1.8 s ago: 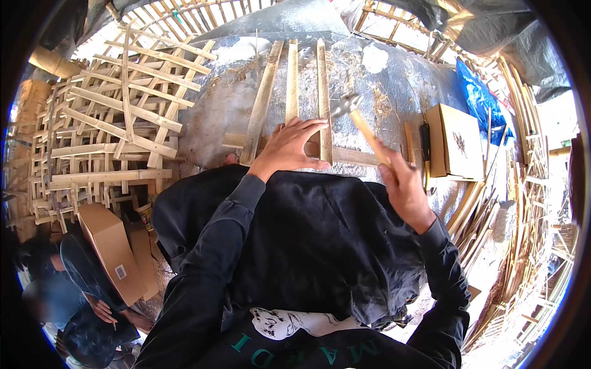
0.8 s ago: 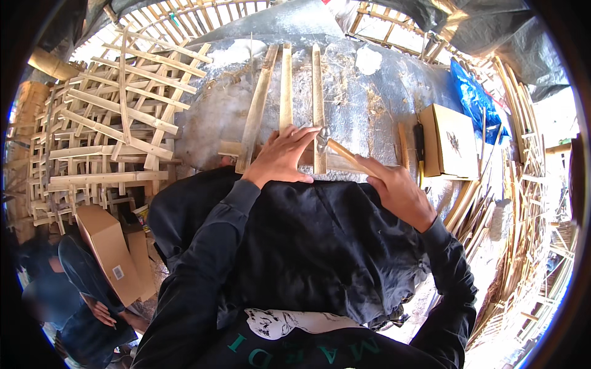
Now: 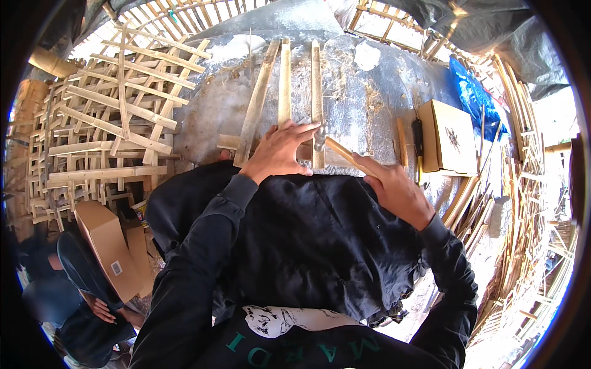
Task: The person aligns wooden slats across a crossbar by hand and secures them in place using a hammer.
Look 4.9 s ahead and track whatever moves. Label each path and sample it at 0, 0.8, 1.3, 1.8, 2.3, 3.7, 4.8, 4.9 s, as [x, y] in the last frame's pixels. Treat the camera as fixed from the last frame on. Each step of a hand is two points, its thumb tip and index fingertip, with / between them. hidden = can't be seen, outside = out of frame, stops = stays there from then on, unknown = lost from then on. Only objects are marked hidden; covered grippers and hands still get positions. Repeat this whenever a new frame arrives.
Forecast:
wooden-handled hammer: [348, 155] [347, 154] [346, 157] [359, 131] [380, 114] [342, 158] [357, 151] [363, 148]
left hand: [309, 174]/[315, 131] [308, 172]/[318, 131] [307, 171]/[318, 128] [307, 172]/[319, 128] [307, 173]/[319, 127] [307, 171]/[318, 128] [309, 151]/[304, 110] [308, 146]/[299, 107]
right hand: [372, 173]/[361, 151] [374, 171]/[364, 145] [368, 177]/[357, 154] [374, 168]/[370, 143] [379, 162]/[382, 133] [362, 189]/[358, 164] [360, 176]/[367, 173] [363, 172]/[370, 171]

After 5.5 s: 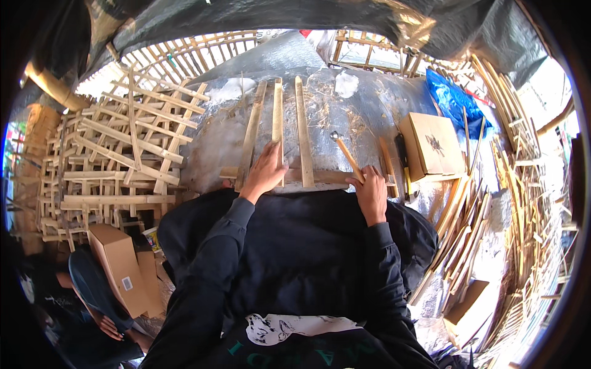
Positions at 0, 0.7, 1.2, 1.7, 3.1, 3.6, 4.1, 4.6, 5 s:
wooden-handled hammer: [349, 158] [343, 159] [348, 156] [373, 143] [378, 147] [377, 161] [377, 157] [377, 140] [362, 148]
bamboo frame of three slats on a crossbar: [277, 143] [280, 141] [280, 143] [278, 134] [297, 104] [308, 144] [323, 154] [324, 148] [325, 147]
left hand: [285, 166]/[276, 141] [287, 164]/[283, 140] [295, 184]/[300, 163] [288, 171]/[289, 159] [248, 105]/[254, 101] [277, 164]/[282, 155] [318, 192]/[307, 177] [296, 186]/[300, 161] [292, 189]/[300, 165]
right hand: [348, 178]/[362, 176] [346, 179]/[362, 176] [349, 175]/[363, 172] [369, 164]/[382, 165] [372, 161]/[364, 170] [357, 168]/[362, 170] [364, 175]/[377, 179] [369, 163]/[382, 159] [369, 165]/[376, 162]

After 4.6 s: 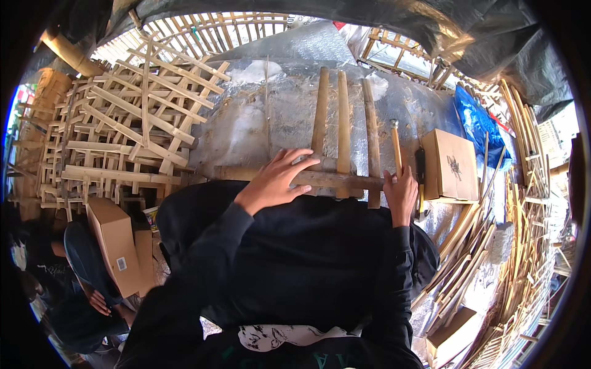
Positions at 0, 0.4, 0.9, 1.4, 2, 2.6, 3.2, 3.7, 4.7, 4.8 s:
wooden-handled hammer: [397, 152] [382, 158] [345, 183] [359, 175] [349, 183] [353, 158] [349, 168] [347, 183] [348, 180] [342, 192]
right hand: [385, 174]/[399, 172] [385, 176]/[393, 175] [358, 205]/[361, 204] [371, 186]/[368, 200] [365, 189]/[368, 193] [366, 175]/[367, 173] [366, 190]/[368, 183] [363, 201]/[366, 197] [359, 202]/[361, 196] [353, 212]/[356, 206]

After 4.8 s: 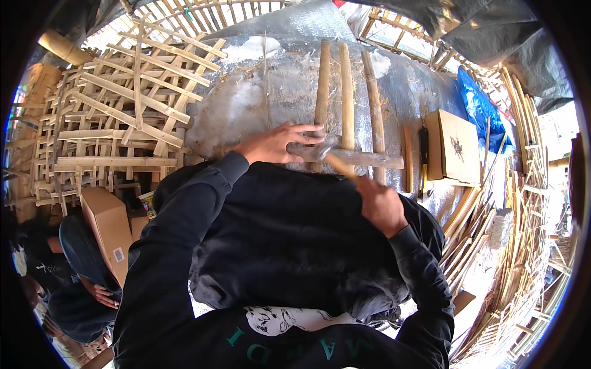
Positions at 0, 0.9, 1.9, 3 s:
wooden-handled hammer: [344, 169] [393, 138] [388, 141] [381, 143]
left hand: [302, 165]/[316, 143] [298, 165]/[323, 135] [306, 154]/[323, 131] [323, 124]/[328, 111]
right hand: [357, 189]/[360, 183] [378, 158]/[393, 162] [373, 158]/[391, 152] [371, 161]/[386, 154]

